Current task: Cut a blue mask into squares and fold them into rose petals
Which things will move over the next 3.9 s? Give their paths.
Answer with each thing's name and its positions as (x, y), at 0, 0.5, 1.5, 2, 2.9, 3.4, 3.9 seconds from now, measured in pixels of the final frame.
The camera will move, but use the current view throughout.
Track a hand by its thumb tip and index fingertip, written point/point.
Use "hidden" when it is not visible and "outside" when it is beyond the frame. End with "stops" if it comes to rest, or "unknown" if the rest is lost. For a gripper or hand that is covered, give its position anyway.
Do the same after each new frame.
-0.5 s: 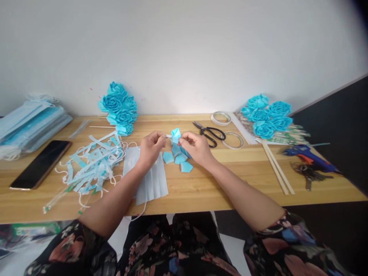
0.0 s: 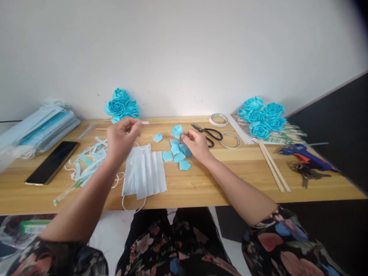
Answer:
folded blue petal: (177, 132) (171, 135) (175, 134) (192, 130) (189, 130) (187, 133) (188, 135)
white tape backing strip: (144, 123) (140, 132) hidden hidden hidden hidden hidden
left hand: (139, 125)/(141, 131) (135, 142)/(141, 134) (123, 124)/(126, 133) (158, 137)/(156, 136) (132, 132)/(133, 133) (131, 135)/(135, 131) (158, 134)/(157, 136)
right hand: (181, 136)/(180, 139) (177, 139)/(177, 144) (181, 132)/(181, 137) (187, 129)/(189, 133) (186, 130)/(187, 134) (185, 129)/(188, 135) (185, 130)/(188, 137)

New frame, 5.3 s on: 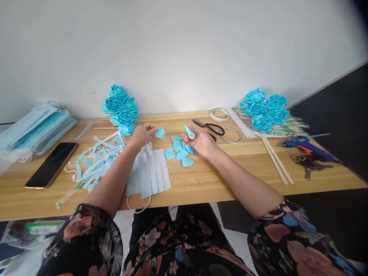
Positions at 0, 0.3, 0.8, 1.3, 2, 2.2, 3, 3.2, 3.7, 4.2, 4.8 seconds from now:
folded blue petal: (189, 132) (178, 135) (177, 137) (174, 139) (175, 140) (174, 139) (173, 140) (173, 141) (173, 141) (173, 143) (176, 142)
folded blue petal: (160, 133) (162, 132) (163, 136) (165, 138) (166, 138) (167, 137) (166, 140) (166, 140) (166, 138) (166, 140) (170, 139)
left hand: (158, 129)/(156, 132) (162, 126)/(160, 130) (166, 134)/(164, 131) (169, 138)/(169, 134) (170, 137)/(171, 134) (172, 139)/(172, 132) (167, 138)/(171, 131) (167, 137)/(171, 131) (170, 137)/(171, 130) (173, 144)/(172, 130) (174, 144)/(174, 132)
right hand: (187, 125)/(191, 134) (180, 128)/(182, 135) (180, 133)/(181, 139) (180, 134)/(181, 140) (180, 134)/(181, 140) (180, 134)/(180, 140) (179, 136)/(179, 142) (179, 137)/(179, 142) (179, 137)/(179, 142) (177, 137)/(175, 139) (177, 138)/(176, 138)

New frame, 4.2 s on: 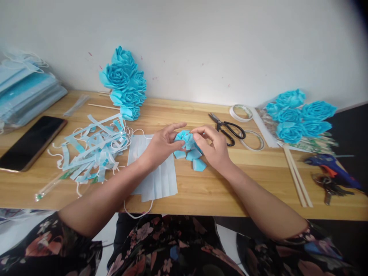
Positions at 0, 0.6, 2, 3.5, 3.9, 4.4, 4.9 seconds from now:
folded blue petal: (189, 141) (192, 140) (192, 140) (161, 122) (159, 121) (162, 119) (161, 105)
folded blue petal: (181, 136) (185, 136) (185, 138) (156, 122) (154, 122) (158, 120) (155, 103)
left hand: (189, 143)/(187, 124) (190, 143)/(190, 127) (186, 140)/(187, 125) (146, 113)/(147, 107) (140, 113)/(142, 107) (141, 113)/(143, 107) (145, 113)/(146, 102)
right hand: (194, 135)/(191, 136) (193, 135)/(192, 135) (196, 136)/(191, 125) (192, 130)/(188, 124) (163, 119)/(163, 117) (167, 118)/(169, 117) (168, 106)/(167, 97)

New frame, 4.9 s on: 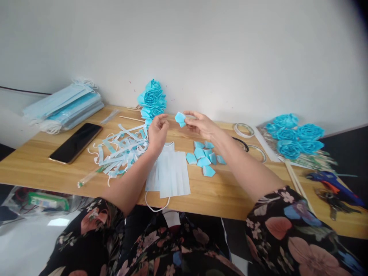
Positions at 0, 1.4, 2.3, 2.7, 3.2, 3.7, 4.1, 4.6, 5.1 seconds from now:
folded blue petal: (181, 119) (193, 134) (196, 135) (197, 135) (199, 142) (195, 136) (187, 138) (187, 138) hidden
folded blue petal: (178, 117) (187, 134) (190, 134) (190, 133) (194, 139) (189, 134) (179, 137) hidden hidden
folded blue petal: hidden hidden hidden hidden hidden (211, 145) (207, 144) (207, 133) (198, 139)
left hand: (166, 124)/(168, 116) (195, 140)/(189, 143) (199, 143)/(192, 149) (193, 139)/(187, 143) (196, 146)/(189, 150) (185, 135)/(183, 138) (172, 134)/(172, 139) (188, 136)/(189, 138) (195, 138)/(190, 145)
right hand: (184, 120)/(183, 113) (197, 135)/(192, 130) (200, 139)/(201, 142) (204, 136)/(199, 139) (201, 140)/(197, 131) (213, 129)/(207, 124) (209, 140)/(207, 140) (208, 133)/(208, 129) (206, 137)/(200, 132)

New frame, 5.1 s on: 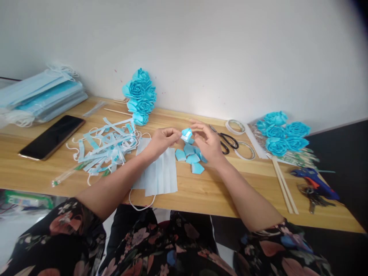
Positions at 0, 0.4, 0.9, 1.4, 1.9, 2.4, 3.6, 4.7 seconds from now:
right hand: (196, 134)/(189, 128) (188, 137)/(186, 127) (190, 134)/(188, 127) (186, 138)/(182, 136) (187, 137)/(183, 140) (186, 138)/(184, 141) stops

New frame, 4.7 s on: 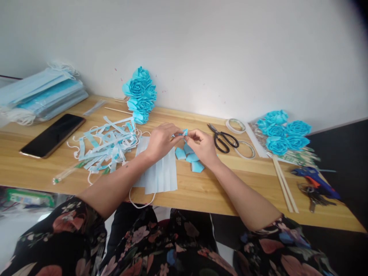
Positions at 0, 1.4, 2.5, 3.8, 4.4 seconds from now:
left hand: (184, 136)/(182, 135) (179, 135)/(177, 140) (178, 136)/(178, 141) (176, 137)/(178, 142) (183, 133)/(179, 138)

